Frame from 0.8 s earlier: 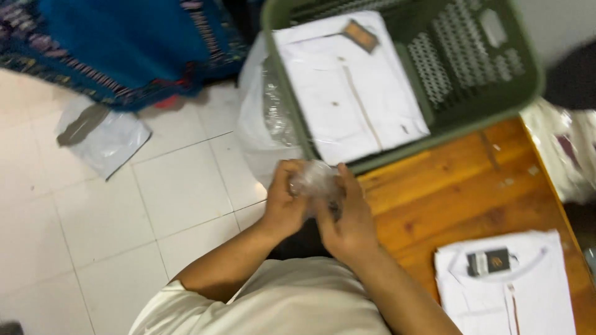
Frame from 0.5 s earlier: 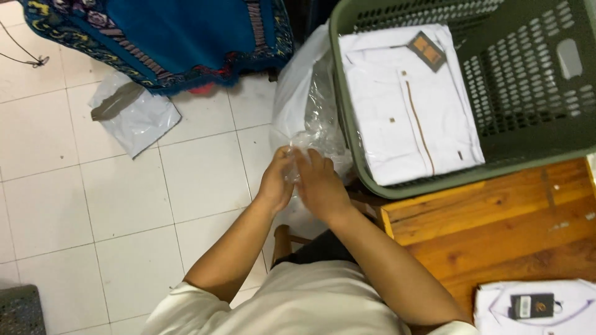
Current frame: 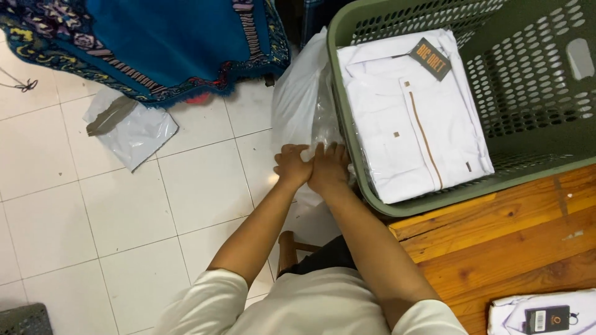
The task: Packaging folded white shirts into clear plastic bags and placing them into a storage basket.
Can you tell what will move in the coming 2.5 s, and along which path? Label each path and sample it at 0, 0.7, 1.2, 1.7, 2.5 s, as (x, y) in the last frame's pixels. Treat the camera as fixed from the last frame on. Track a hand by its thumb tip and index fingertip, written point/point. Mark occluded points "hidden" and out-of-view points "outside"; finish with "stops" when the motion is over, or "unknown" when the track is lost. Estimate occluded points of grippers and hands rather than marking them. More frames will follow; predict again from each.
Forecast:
left hand: (316, 157)/(307, 148) (316, 168)/(324, 167) (312, 189)/(314, 180) (340, 194)/(336, 180) outside
right hand: (314, 178)/(321, 147) (310, 190)/(323, 178) (294, 201)/(290, 175) outside outside

